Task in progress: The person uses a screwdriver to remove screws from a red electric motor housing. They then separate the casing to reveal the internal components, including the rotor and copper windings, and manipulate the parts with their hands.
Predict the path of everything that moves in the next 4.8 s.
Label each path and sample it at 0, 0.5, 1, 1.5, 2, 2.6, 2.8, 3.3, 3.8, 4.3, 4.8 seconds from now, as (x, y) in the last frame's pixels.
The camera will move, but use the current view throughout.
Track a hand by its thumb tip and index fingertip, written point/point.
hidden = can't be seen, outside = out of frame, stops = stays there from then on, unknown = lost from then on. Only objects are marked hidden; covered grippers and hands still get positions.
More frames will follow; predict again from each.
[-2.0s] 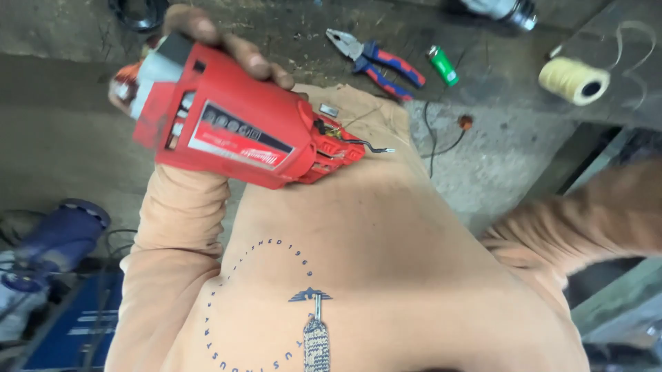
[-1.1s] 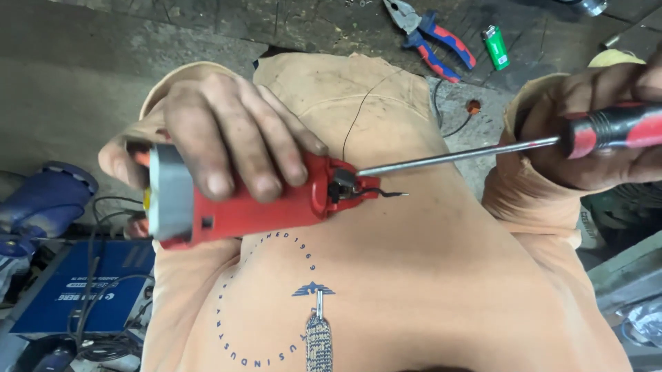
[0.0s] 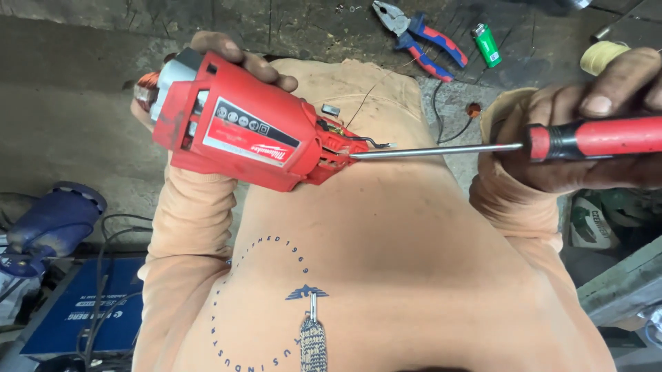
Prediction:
red electric motor housing: (243, 126) (250, 115) (250, 114) (250, 129) (248, 118) (256, 76) (259, 71) (271, 71) (285, 77) (267, 71) (213, 74)
red and black screwdriver: (523, 146) (517, 125) (503, 131) (502, 133) (525, 199) (448, 218) (444, 218) (430, 201) (415, 198) (565, 41) hidden
left hand: (130, 96)/(226, 78) (137, 76)/(229, 53) (132, 76)/(230, 53) (133, 98)/(241, 65) (128, 94)/(229, 63) (146, 56)/(234, 20) (144, 58)/(230, 19) (157, 56)/(241, 19) (185, 59)/(259, 25) (168, 54)/(234, 14) (164, 64)/(195, 39)
right hand: outside/(638, 103) (654, 138)/(616, 83) outside/(620, 94) (661, 126)/(623, 82) (631, 210)/(639, 181) (482, 325)/(543, 266) (469, 325)/(530, 280) (429, 286)/(471, 256) (394, 268)/(425, 239) outside/(636, 38) (430, 33)/outside

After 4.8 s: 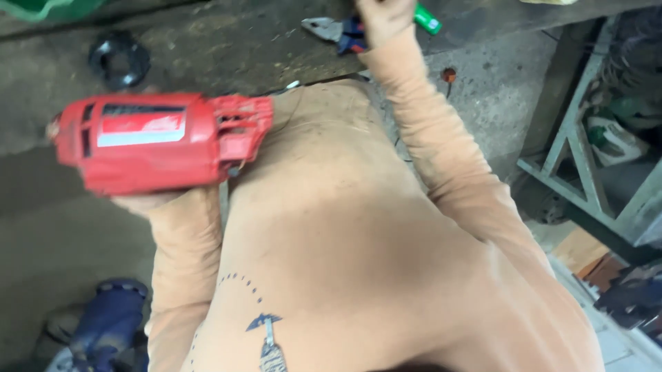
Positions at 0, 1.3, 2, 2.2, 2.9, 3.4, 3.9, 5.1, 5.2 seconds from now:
red electric motor housing: (155, 142) (105, 124) (135, 126) (137, 123) (130, 123) (129, 119) (125, 118) (144, 114) (155, 111)
left hand: (106, 147)/(131, 117) (50, 136)/(57, 94) (43, 153)/(77, 86) (47, 149)/(80, 91) (44, 159)/(69, 97) (40, 152)/(69, 89) (40, 151)/(65, 90) (56, 146)/(75, 87) (62, 142)/(84, 86)
right hand: (358, 41)/outside (340, 67)/(340, 58) (320, 83)/(324, 66) (318, 89)/(317, 73) (317, 109)/(312, 106) (335, 132)/(326, 121) (328, 110)/(321, 92) (283, 110)/(286, 89) (280, 120)/(276, 98)

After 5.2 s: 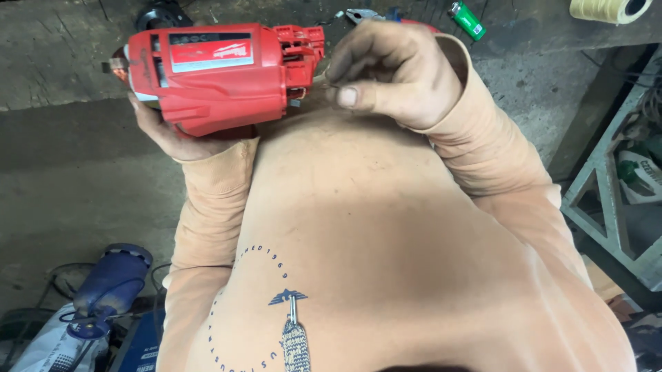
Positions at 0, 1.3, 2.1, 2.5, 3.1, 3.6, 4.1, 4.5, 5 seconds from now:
red electric motor housing: (215, 77) (221, 78) (221, 76) (223, 78) (224, 79) (237, 81) (239, 81) (247, 82) (259, 82)
left hand: (129, 95)/(155, 44) (133, 95)/(163, 43) (133, 96)/(160, 42) (136, 96)/(163, 47) (141, 96)/(172, 49) (149, 96)/(187, 48) (152, 91)/(199, 45) (157, 87)/(199, 44) (166, 80)/(208, 37)
right hand: (342, 98)/(340, 76) (358, 175)/(348, 162) (373, 133)/(367, 115) (387, 111)/(383, 98) (380, 103)/(383, 87) (351, 77)/(352, 67) (385, 76)/(369, 59) (392, 107)/(387, 107) (362, 80)/(385, 85)

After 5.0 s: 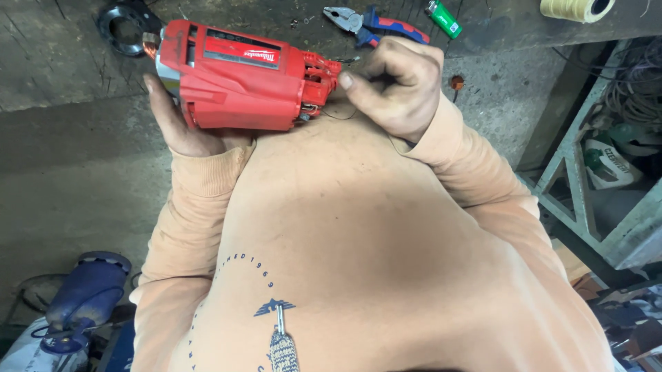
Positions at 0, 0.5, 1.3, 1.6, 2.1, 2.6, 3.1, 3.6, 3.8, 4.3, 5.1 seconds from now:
red electric motor housing: (240, 81) (243, 79) (263, 78) (263, 96) (264, 91) (264, 90) (263, 93) (261, 94) (262, 94) (261, 96) (269, 94)
left hand: (141, 80)/(184, 34) (142, 79)/(199, 37) (164, 74)/(223, 42) (181, 96)/(214, 69) (183, 91)/(216, 67) (183, 90)/(218, 68) (181, 95)/(216, 72) (181, 95)/(214, 72) (181, 95)/(215, 72) (184, 99)/(213, 73) (194, 99)/(216, 64)
right hand: (346, 77)/(370, 82) (332, 85)/(359, 92) (373, 89)/(375, 92) (375, 109)/(369, 97) (376, 97)/(376, 86) (379, 94)/(376, 85) (371, 91)/(380, 79) (371, 97)/(375, 83) (370, 95)/(377, 84) (373, 102)/(383, 95) (380, 100)/(380, 86)

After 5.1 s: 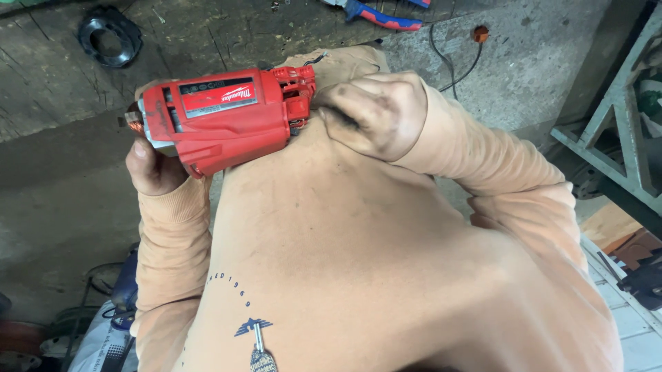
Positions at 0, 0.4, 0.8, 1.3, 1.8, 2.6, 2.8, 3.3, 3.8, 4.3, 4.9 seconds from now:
red electric motor housing: (222, 120) (227, 122) (228, 121) (231, 145) (234, 145) (229, 147) (230, 138) (238, 134) stops
left hand: (137, 146)/(164, 98) (141, 147)/(171, 100) (143, 149)/(172, 108) (159, 216)/(175, 118) (185, 213)/(182, 118) (167, 188)/(182, 121) (151, 172)/(190, 113) (142, 153)/(197, 107) stops
right hand: (331, 118)/(328, 104) (335, 118)/(333, 108) (342, 107)/(336, 99) (347, 121)/(341, 115) (335, 146)/(328, 134) (367, 129)/(370, 121) (371, 126)/(374, 117) (351, 116)/(364, 104) (334, 108)/(348, 107) (330, 106)/(325, 118) (329, 106)/(325, 120)

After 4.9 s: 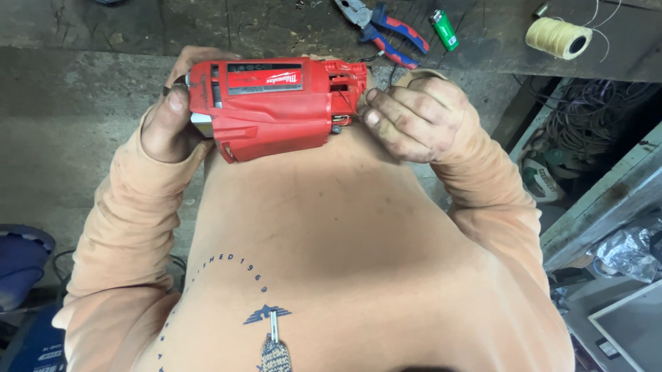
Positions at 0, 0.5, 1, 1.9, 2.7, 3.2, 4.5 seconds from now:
red electric motor housing: (271, 105) (268, 106) (267, 105) (268, 106) (276, 130) (277, 122) (287, 121)
red and black screwdriver: hidden hidden hidden hidden outside outside (563, 127)
left hand: (174, 95)/(230, 64) (173, 95)/(225, 68) (172, 93)/(221, 71) (179, 102)/(222, 65) (198, 184)/(220, 103) (201, 170)/(224, 87) (233, 169)/(238, 71)
right hand: (370, 102)/(373, 113) (371, 94)/(372, 107) (372, 90)/(380, 97) (388, 114)/(402, 120) (418, 145)/(426, 133) outside outside

